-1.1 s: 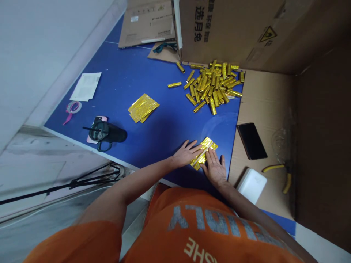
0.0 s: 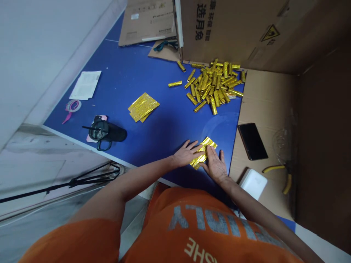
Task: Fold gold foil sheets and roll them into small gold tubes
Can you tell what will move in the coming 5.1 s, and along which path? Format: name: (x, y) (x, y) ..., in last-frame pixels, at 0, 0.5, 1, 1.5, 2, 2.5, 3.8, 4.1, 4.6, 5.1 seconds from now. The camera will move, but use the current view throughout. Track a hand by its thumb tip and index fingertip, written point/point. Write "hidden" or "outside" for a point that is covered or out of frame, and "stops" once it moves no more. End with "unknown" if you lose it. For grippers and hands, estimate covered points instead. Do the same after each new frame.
left hand: (196, 157)/(204, 154) (199, 160)/(204, 153) (199, 160)/(203, 154) (202, 165)/(204, 156) (191, 179)/(198, 170) (200, 179)/(205, 168) (193, 179)/(199, 169) (193, 179)/(198, 168) (201, 172)/(203, 165) (201, 170)/(203, 163)
right hand: (202, 161)/(208, 146) (201, 161)/(207, 146) (204, 156)/(201, 146) (204, 153)/(200, 144) (201, 159)/(201, 144) (201, 159)/(201, 145) (200, 165)/(201, 144) (200, 165)/(201, 144) (201, 164)/(200, 144) (207, 160)/(207, 146)

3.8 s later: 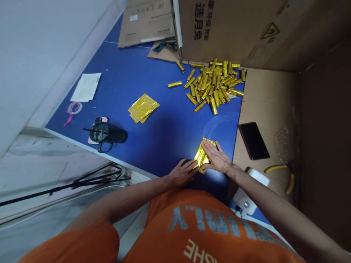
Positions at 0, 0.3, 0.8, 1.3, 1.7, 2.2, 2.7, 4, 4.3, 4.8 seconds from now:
left hand: (194, 180)/(200, 169) (194, 180)/(199, 169) (202, 172)/(204, 165) (202, 170)/(204, 164) (200, 167)/(205, 160) (200, 166)/(205, 159) (200, 168)/(207, 161) (198, 163)/(202, 156) stops
right hand: (201, 165)/(201, 145) (201, 166)/(201, 144) (202, 164)/(201, 145) (208, 161)/(208, 146) (208, 160)/(207, 147) (208, 161)/(207, 147) (204, 168)/(208, 147) stops

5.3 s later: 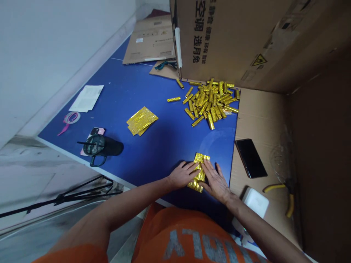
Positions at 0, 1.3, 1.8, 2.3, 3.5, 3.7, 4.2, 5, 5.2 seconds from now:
left hand: (194, 180)/(199, 171) (195, 180)/(201, 172) (192, 179)/(199, 172) (191, 179)/(199, 172) (192, 182)/(199, 175) (194, 186)/(199, 177) (197, 206)/(201, 186) (195, 208)/(201, 192) unknown
right hand: (201, 181)/(201, 163) (205, 167)/(204, 173) (205, 168)/(206, 171) (202, 171)/(198, 162) (193, 177)/(193, 161) (196, 175)/(194, 161) (198, 175)/(194, 161) (197, 176)/(194, 162) (198, 172)/(196, 158)

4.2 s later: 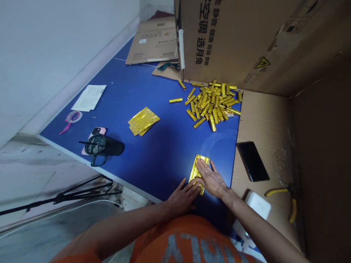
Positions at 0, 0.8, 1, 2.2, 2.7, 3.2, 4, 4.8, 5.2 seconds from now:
right hand: (199, 177)/(196, 163) (198, 178)/(196, 163) (199, 174)/(197, 159) (201, 170)/(199, 157) (197, 182)/(191, 168) (202, 166)/(197, 155) (201, 168)/(196, 157) (186, 192)/(181, 175) (188, 169)/(185, 156)

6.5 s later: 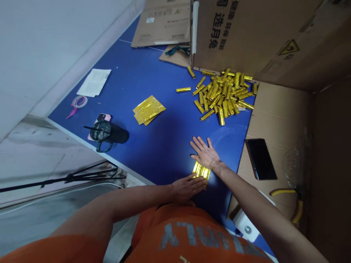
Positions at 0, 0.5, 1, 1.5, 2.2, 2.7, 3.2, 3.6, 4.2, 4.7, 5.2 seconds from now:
left hand: (196, 205)/(207, 187) (196, 207)/(206, 186) (202, 190)/(206, 184) (197, 174)/(199, 171) (199, 179)/(203, 173) (198, 178)/(203, 173) (197, 177)/(202, 173) (196, 177)/(202, 174) (196, 177)/(202, 175) (196, 177)/(198, 175) (196, 177)/(197, 173)
right hand: (192, 155)/(190, 142) (206, 176)/(199, 169) (207, 176)/(199, 167) (206, 177)/(198, 166) (202, 180)/(200, 164) (201, 181)/(201, 163) (200, 181)/(201, 163) (199, 181)/(201, 162) (199, 180)/(199, 163) (199, 179)/(200, 163) (190, 179)/(198, 164)

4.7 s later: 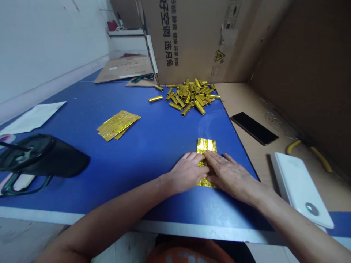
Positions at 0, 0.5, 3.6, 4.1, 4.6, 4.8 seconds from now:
gold foil sheet: (208, 162) (207, 157) (187, 142) (187, 143) (198, 155) (199, 157)
white power bank: (302, 190) (302, 190) hidden (301, 178) stops
left hand: (206, 174)/(207, 172) (206, 175)/(205, 171) (184, 151)/(192, 146) (184, 152)/(192, 146) (195, 164)/(201, 159) (192, 165)/(204, 158)
right hand: (211, 175)/(202, 155) (200, 180)/(200, 156) unknown

